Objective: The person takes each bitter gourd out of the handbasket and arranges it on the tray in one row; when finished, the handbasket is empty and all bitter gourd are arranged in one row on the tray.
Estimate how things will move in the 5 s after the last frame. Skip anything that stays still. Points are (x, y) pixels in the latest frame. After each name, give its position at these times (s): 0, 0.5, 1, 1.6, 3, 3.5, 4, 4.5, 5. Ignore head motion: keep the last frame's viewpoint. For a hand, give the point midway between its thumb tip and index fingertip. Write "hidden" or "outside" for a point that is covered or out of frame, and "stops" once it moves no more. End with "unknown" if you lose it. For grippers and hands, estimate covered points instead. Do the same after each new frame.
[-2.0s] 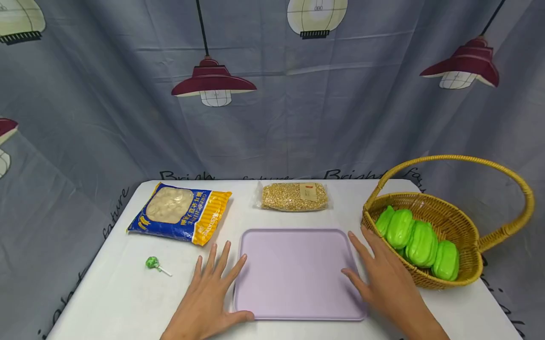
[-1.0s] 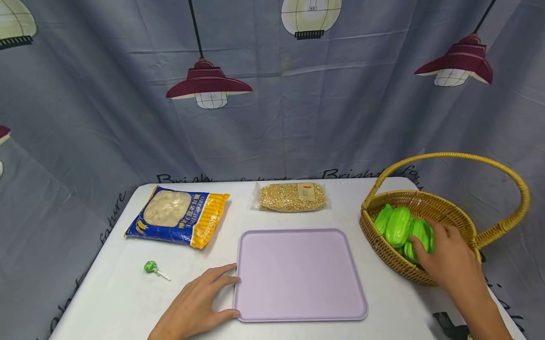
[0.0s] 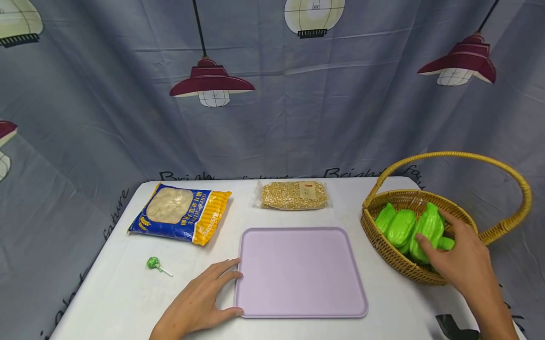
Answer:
green bitter gourd: (427, 230) (401, 232) (348, 242) (300, 251) (256, 256) stops
right hand: (437, 222) (408, 225) (351, 234) (302, 244) (256, 246) (256, 245) (292, 234) (361, 223) (407, 222)

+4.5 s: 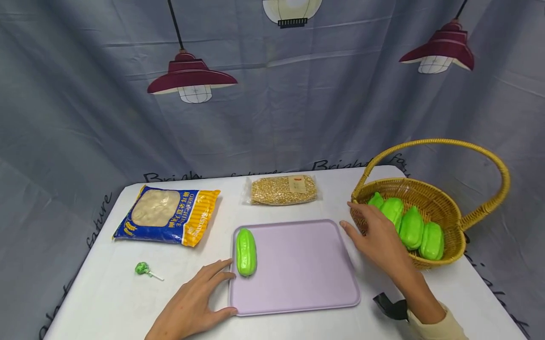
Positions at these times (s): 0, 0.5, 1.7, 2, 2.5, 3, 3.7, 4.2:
green bitter gourd: (392, 213) (390, 215) (389, 215) (393, 214) (377, 214) (339, 224) (303, 239) (289, 244)
right hand: (351, 214) (395, 210) (396, 208) (399, 206) (383, 208) (344, 218) (305, 233) (290, 237)

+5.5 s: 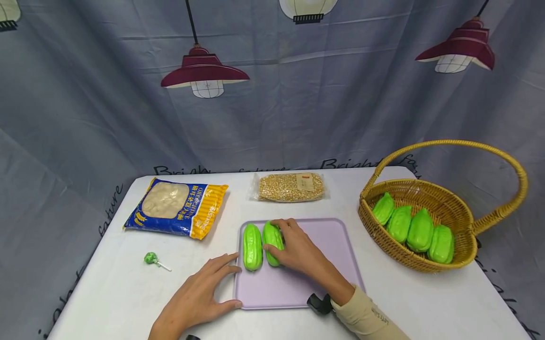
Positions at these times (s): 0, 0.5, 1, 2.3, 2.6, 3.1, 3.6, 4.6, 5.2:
right hand: (273, 236) (272, 235) (289, 230) (377, 212) (397, 212) (411, 217) (423, 219) (427, 225) (432, 221)

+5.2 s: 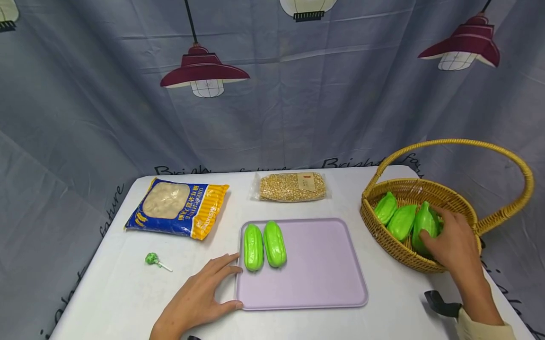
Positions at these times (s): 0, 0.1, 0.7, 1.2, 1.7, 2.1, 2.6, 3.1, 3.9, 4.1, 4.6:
green bitter gourd: (425, 229) (422, 230) (417, 226) (418, 226) (422, 222) (419, 215) (402, 215) (369, 221) (332, 236) (325, 239) (307, 243)
right hand: (435, 221) (434, 222) (422, 225) (424, 226) (429, 223) (425, 214) (407, 214) (374, 221) (337, 233) (329, 235) (311, 239)

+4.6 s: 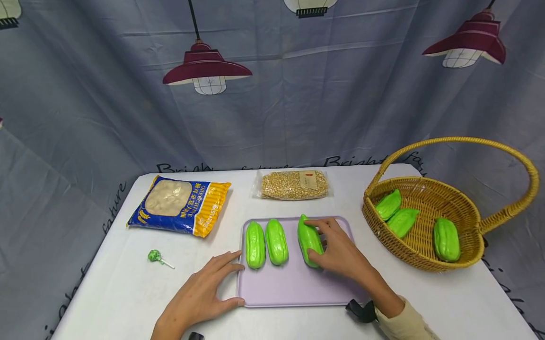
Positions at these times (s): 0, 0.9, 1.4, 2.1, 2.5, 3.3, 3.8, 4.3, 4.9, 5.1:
green bitter gourd: (309, 241) (295, 239) stops
green bitter gourd: (403, 222) (403, 222) (403, 222) (403, 222) (403, 222) (400, 223) (404, 224) (410, 221) (411, 211) (407, 209)
right hand: (313, 237) (299, 235) (304, 230) (368, 197) (393, 195) (413, 209) (407, 215) (418, 210) (415, 197) (411, 196)

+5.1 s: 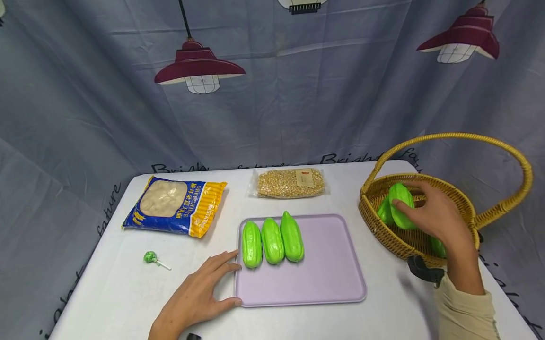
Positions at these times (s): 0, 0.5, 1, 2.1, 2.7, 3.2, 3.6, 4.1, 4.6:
green bitter gourd: (402, 206) (384, 207) (371, 210) (323, 229) (311, 234) stops
right hand: (406, 193) (386, 196) (373, 201) (324, 221) (313, 227) (311, 226) (313, 223) (327, 216) (357, 210)

